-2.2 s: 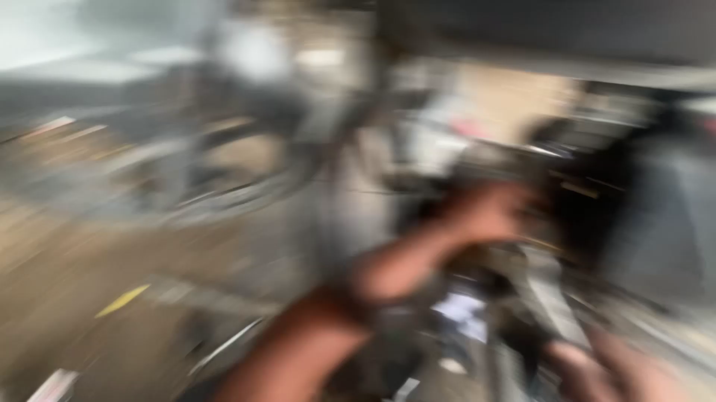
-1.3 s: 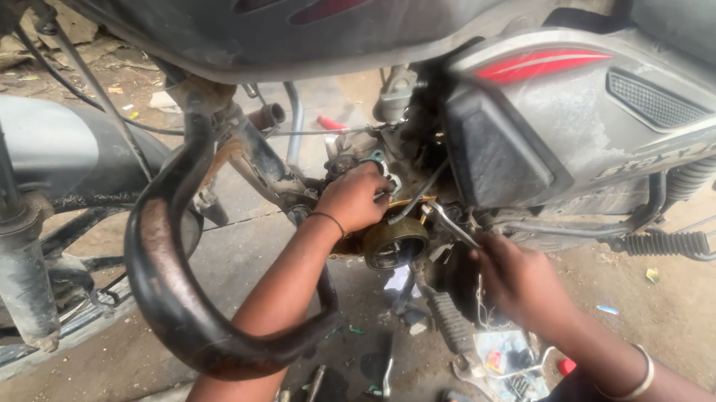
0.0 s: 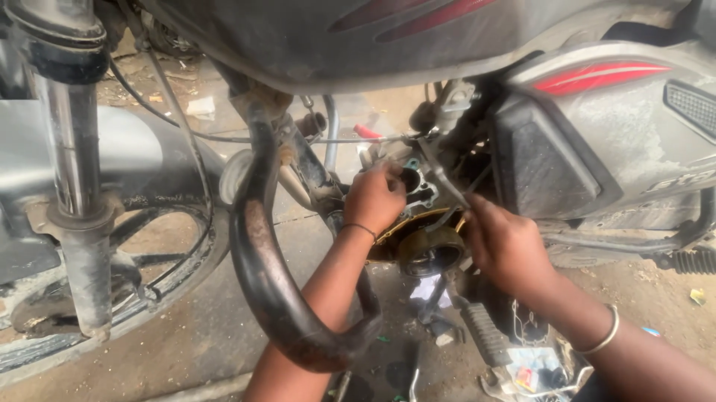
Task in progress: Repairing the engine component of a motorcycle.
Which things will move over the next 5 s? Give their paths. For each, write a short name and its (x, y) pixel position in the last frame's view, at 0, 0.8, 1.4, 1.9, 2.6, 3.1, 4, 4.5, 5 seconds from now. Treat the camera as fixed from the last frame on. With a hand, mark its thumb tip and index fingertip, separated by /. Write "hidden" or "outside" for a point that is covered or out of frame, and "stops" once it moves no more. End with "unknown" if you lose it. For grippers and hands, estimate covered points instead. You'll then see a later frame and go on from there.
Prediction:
steel open-ended wrench: (451, 186) (450, 213) (457, 206) (459, 184) (456, 188) (463, 194) outside (450, 399) (450, 399)
left hand: (397, 180)/(399, 171) (404, 183)/(401, 171) (406, 179)/(407, 169) (408, 183)/(412, 167) (410, 195)/(415, 173) (415, 197)/(421, 177) unknown
right hand: (469, 217)/(465, 204) (459, 227)/(465, 225) (477, 218)/(482, 217) (461, 210)/(464, 209) (461, 210)/(465, 209) (474, 215)/(476, 210) outside outside unknown

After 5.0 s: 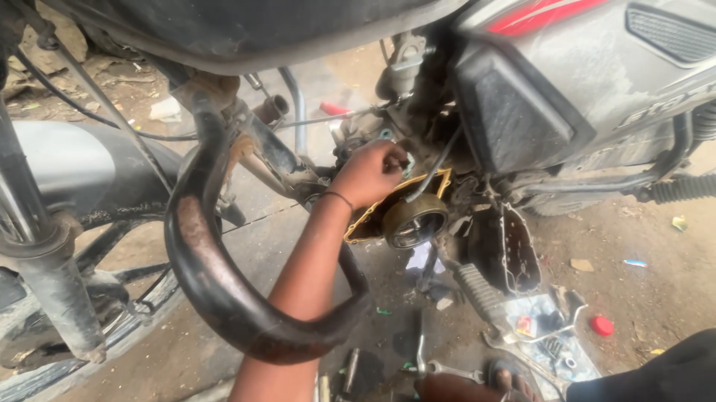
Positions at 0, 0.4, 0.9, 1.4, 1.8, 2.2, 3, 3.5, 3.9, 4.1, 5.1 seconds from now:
flat orange and silver scraper blade: hidden hidden (412, 147) (406, 114) (406, 115) (416, 119) (399, 129) (394, 133) (403, 133) (410, 142) (380, 161)
left hand: (400, 170)/(401, 162) (401, 176)/(401, 172) (379, 203)/(373, 201) (393, 156)/(387, 153) (407, 133)/(406, 133) (407, 138)/(406, 147) (387, 132)/(389, 125) (355, 122)/(360, 119) (348, 124)/(354, 121) (346, 123)/(352, 120) (359, 130)/(362, 123)

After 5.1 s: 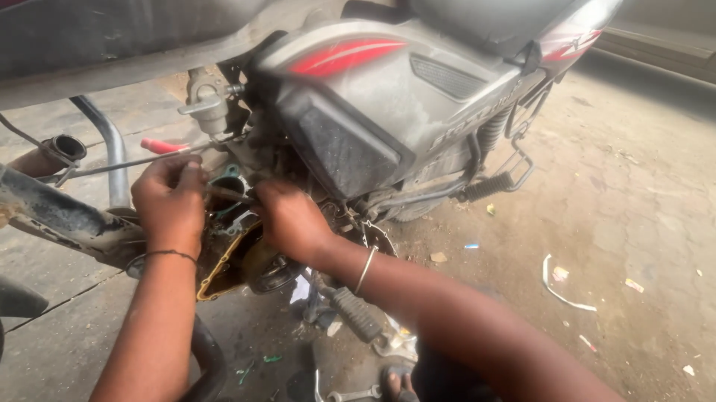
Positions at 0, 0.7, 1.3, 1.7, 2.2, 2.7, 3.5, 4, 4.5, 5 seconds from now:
flat orange and silver scraper blade: (229, 195) (279, 183) (257, 150) (245, 147) (253, 143) (262, 144) (232, 137) (206, 154) (201, 156) (199, 168)
left hand: (196, 164)/(200, 156) (185, 165)/(191, 162) (204, 172)/(209, 168) (239, 170)/(237, 169) (258, 160)/(264, 172) (265, 162)/(264, 172) (246, 166)/(243, 174) (229, 176)/(220, 184) (234, 181)/(224, 194) (226, 182)/(221, 196)
right hand: (263, 214)/(262, 199) (262, 208)/(265, 201) (259, 197)/(262, 191) (258, 195)/(254, 182) (262, 194)/(264, 187) (264, 196)/(270, 188) (255, 182)/(254, 175) (230, 188)/(234, 182) (235, 184)/(238, 184) (236, 187)/(237, 182)

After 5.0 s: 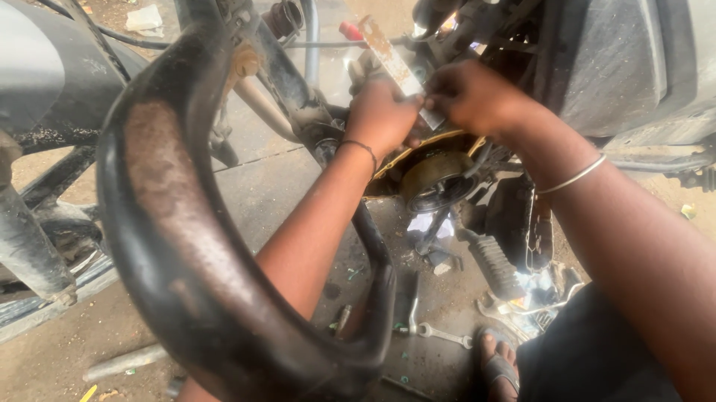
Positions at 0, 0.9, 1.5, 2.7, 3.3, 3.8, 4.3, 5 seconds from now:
flat orange and silver scraper blade: (399, 73) (402, 77) (410, 70) (392, 67) (416, 74) (425, 63) (444, 68) (444, 95)
left hand: (422, 96)/(411, 111) (423, 103)/(419, 124) (421, 98)/(418, 114) (416, 106)/(412, 117) (424, 111)/(414, 122) (431, 99)/(419, 111) (434, 110)/(430, 108) (446, 118)/(443, 100)
right hand: (426, 105)/(426, 100) (426, 109)/(429, 105) (422, 103)/(429, 101) (415, 107)/(418, 111) (428, 117)/(433, 115) (437, 114)/(443, 111) (447, 128)/(441, 112) (457, 130)/(440, 111)

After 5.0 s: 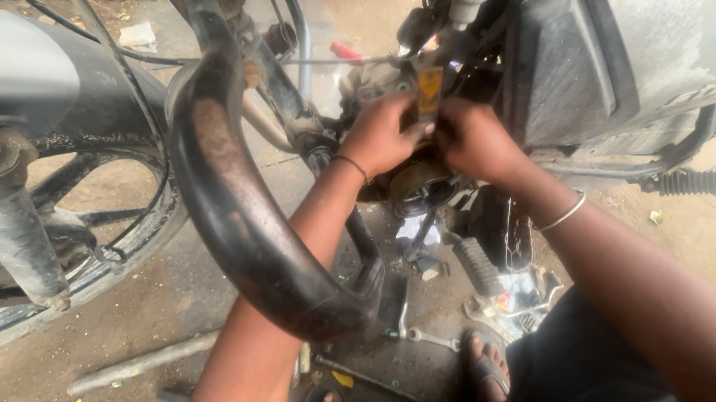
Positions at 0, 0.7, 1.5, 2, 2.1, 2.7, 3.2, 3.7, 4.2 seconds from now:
flat orange and silver scraper blade: (428, 103) (424, 95) (428, 101) (452, 90) (440, 96) (448, 91) (450, 101) (452, 111) (429, 93)
left hand: (431, 123)/(428, 107) (431, 130)/(428, 111) (376, 61)/(384, 82) (383, 70)/(383, 87) (395, 79)/(388, 90) (419, 110)/(407, 115) (412, 107)/(406, 107) (412, 106)/(406, 109) (428, 122)/(420, 111)
right hand: (441, 135)/(426, 118) (440, 138)/(431, 122) (426, 133)/(422, 128) (427, 129)/(418, 119) (427, 133)/(419, 127) (431, 128)/(425, 117) (431, 132)/(428, 124) (441, 139)/(436, 131) (437, 133)/(420, 108)

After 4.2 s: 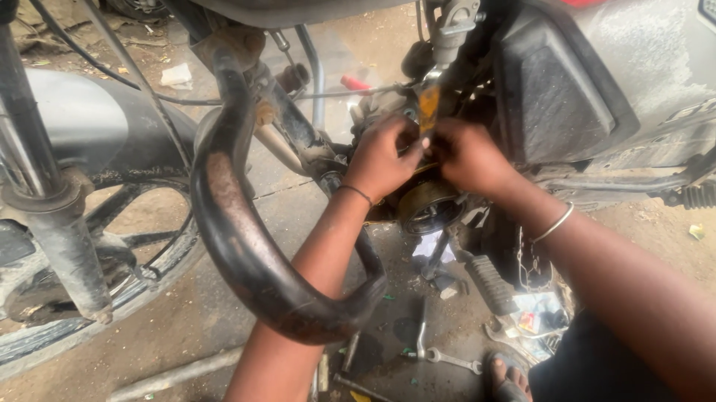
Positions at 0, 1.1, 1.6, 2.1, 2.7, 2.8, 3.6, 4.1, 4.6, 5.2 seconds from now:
flat orange and silver scraper blade: (427, 117) (422, 117) (421, 114) (422, 110) (424, 107) (425, 111) (429, 109) (433, 111) (427, 103) (429, 103)
left hand: (426, 144)/(419, 134) (419, 137)/(413, 135) (421, 134)/(413, 131) (423, 137)/(420, 126) (422, 134)/(416, 129) (424, 136)/(416, 134) (428, 131)/(420, 130) (429, 136)/(422, 128) (424, 128)/(416, 122) (409, 122)/(404, 111)
right hand: (438, 153)/(421, 131) (610, 172)/(581, 155) unknown

